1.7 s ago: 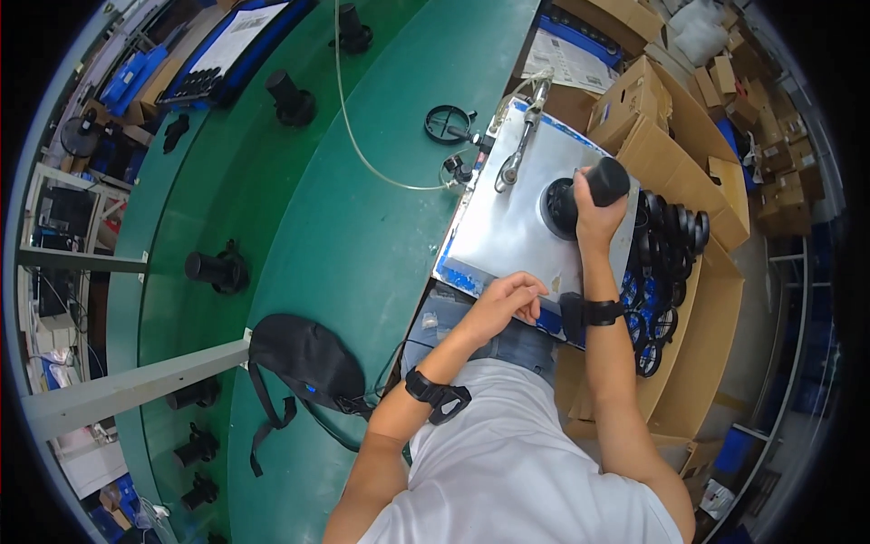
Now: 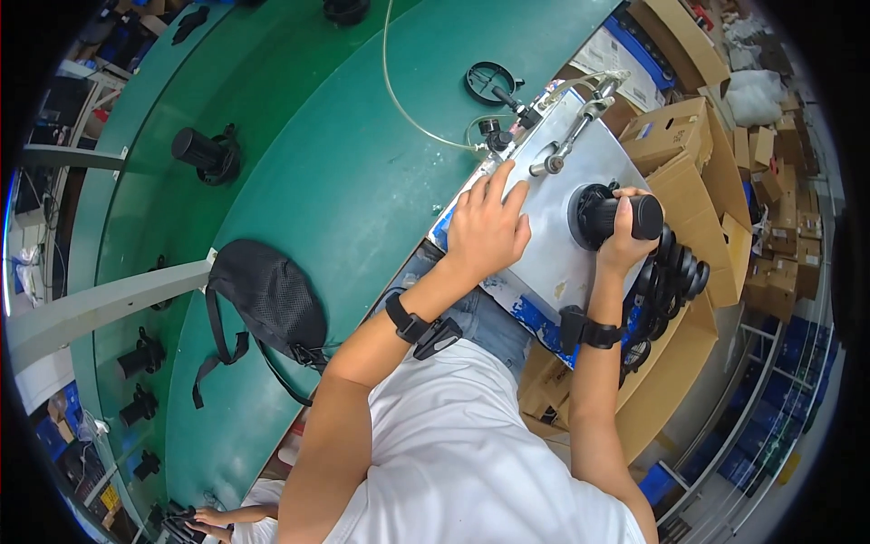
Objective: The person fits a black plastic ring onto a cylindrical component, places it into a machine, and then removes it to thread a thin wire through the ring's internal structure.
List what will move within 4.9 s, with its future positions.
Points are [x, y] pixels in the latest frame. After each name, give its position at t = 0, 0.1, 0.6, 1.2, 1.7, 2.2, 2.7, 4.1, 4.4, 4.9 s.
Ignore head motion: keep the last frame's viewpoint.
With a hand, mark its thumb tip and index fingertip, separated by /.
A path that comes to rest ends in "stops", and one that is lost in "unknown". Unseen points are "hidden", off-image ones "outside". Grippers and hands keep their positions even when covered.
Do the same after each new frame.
black cylindrical microphone body: [623, 218] [620, 215] [621, 210] [615, 204] [610, 202] [583, 212] [610, 256] [615, 270] [613, 283] [609, 286]
black plastic shock-mount ring: [595, 218] [595, 218] [595, 218] [595, 218] [595, 218] [560, 260] [564, 285] [555, 282] [555, 292] [553, 270]
left hand: [521, 219]/[522, 188] [518, 220]/[520, 189] [517, 218]/[519, 188] [514, 81]/[512, 50] [483, 95]/[477, 81] [492, 245]/[545, 171] [553, 289]/[580, 265] [531, 244]/[564, 265] [536, 246]/[573, 270] [513, 239]/[529, 241]
right hand: [621, 202]/[635, 192] [618, 204]/[632, 190] [617, 204]/[629, 188] [611, 193]/[628, 190] [620, 197]/[643, 198] [655, 283]/[666, 234] [703, 295]/[676, 218] [658, 333]/[676, 256] [661, 350]/[672, 247] [622, 329]/[663, 258]

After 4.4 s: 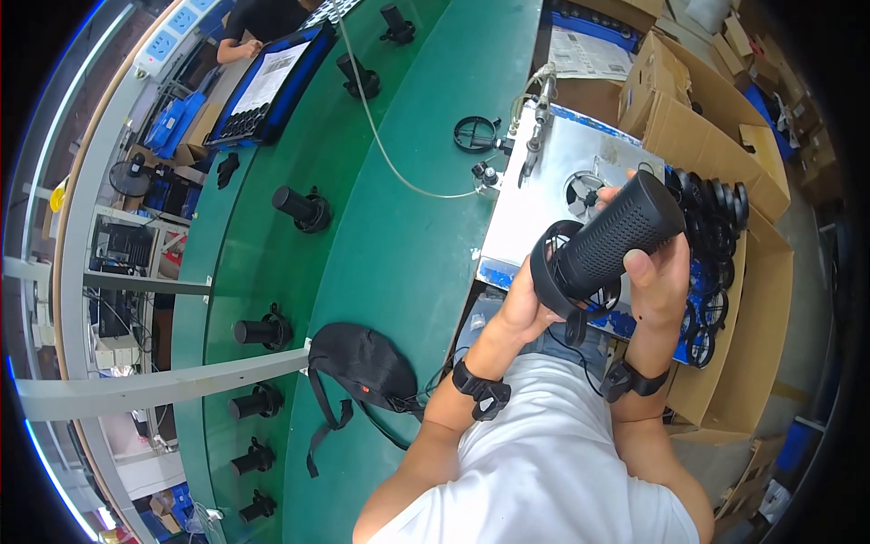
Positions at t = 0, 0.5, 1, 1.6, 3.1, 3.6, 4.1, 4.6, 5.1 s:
black cylindrical microphone body: [616, 239] [609, 242] [416, 254] [277, 257] [295, 211] stops
black plastic shock-mount ring: [574, 272] [569, 256] [437, 256] [296, 261] [311, 219] stops
black plastic shock-mount ring: hidden hidden hidden hidden [597, 244] [561, 280] [513, 259] [420, 266] [424, 263]
left hand: [536, 241]/[580, 247] [519, 245]/[537, 241] [449, 271]/[419, 246] [286, 246]/[262, 260] [596, 243]/[583, 227] [546, 264]/[551, 267] [493, 250]/[499, 251] [404, 266]/[408, 272] [410, 264]/[407, 269]
right hand: [633, 258]/[628, 176] [611, 265]/[631, 190] [531, 301]/[527, 248] [658, 305]/[673, 281] [625, 288]/[624, 273] [613, 295]/[611, 304] [609, 278]/[609, 284] [609, 262]/[609, 272] [606, 264]/[605, 253]

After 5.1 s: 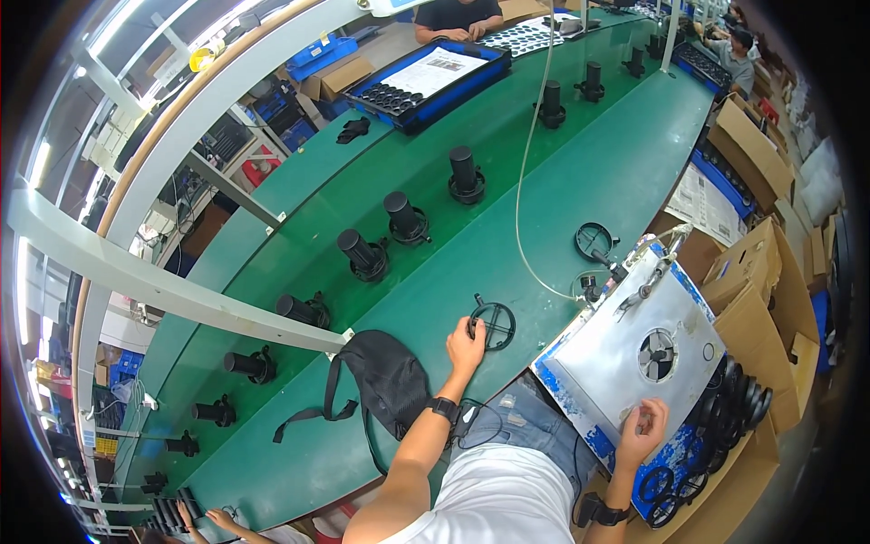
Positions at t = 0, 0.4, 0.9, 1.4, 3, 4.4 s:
black plastic shock-mount ring: [492, 326] [492, 325] [492, 325] [489, 326] [483, 296] [503, 306]
left hand: [481, 320]/[474, 322] [481, 321]/[474, 322] [481, 320]/[474, 322] [480, 321]/[473, 323] [467, 299]/[470, 294] [492, 309]/[479, 299]
right hand: [638, 411]/[644, 403] [637, 410]/[643, 403] [638, 413]/[642, 406] [636, 410]/[638, 405] [622, 408]/[623, 403] [609, 403]/[611, 398]

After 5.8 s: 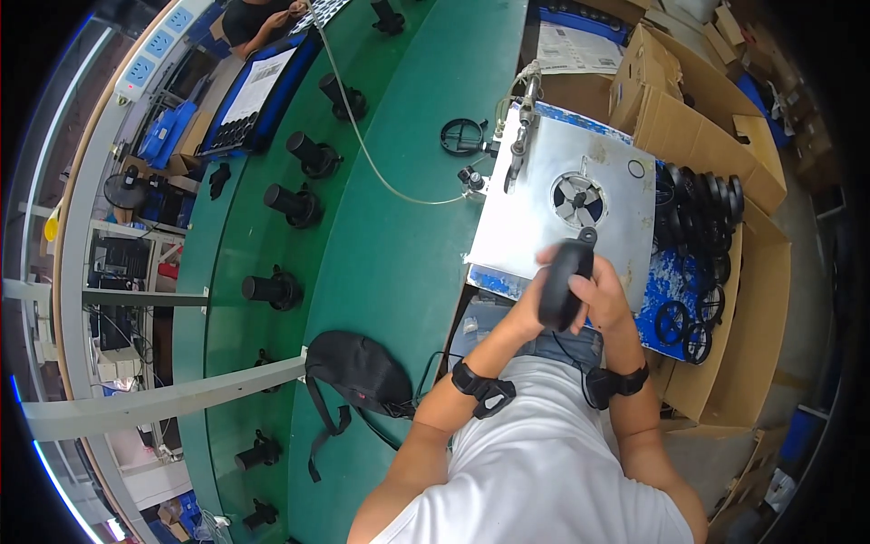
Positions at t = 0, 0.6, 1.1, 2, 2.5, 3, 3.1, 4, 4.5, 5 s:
black plastic shock-mount ring: [565, 283] [566, 263] [585, 250] [575, 198] [580, 200] [578, 197] [576, 199] [584, 197] [576, 200] [576, 200]
left hand: [570, 269]/[582, 269] [541, 247]/[542, 251] [575, 247]/[568, 210] [570, 190]/[574, 159] [582, 225]/[556, 169] [586, 229]/[560, 170] [587, 230]/[560, 171] [492, 159]/[481, 135] [440, 122]/[436, 124] [575, 235]/[567, 216]
right hand: [579, 277]/[567, 260] [566, 271]/[575, 253] [583, 254]/[587, 236] [573, 225]/[600, 176] [592, 227]/[600, 189] [592, 211]/[602, 208] [599, 209]/[606, 208] [583, 217]/[603, 171] [568, 221]/[587, 170] [596, 199]/[602, 190]

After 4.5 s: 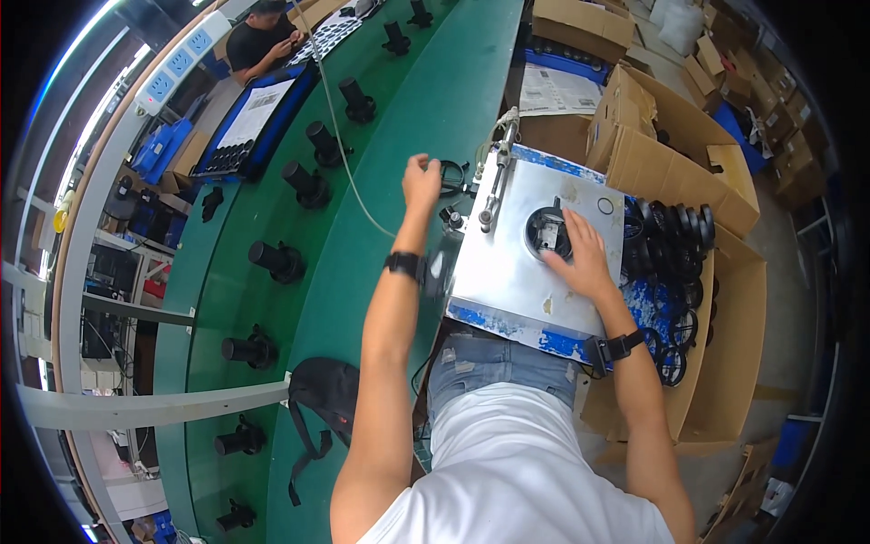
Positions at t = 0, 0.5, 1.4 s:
left hand: [436, 160]/[432, 162] [556, 269]/[548, 251] [562, 266]/[552, 253]
right hand: [549, 256]/[568, 209] [575, 235]/[582, 227] [572, 237]/[582, 223]

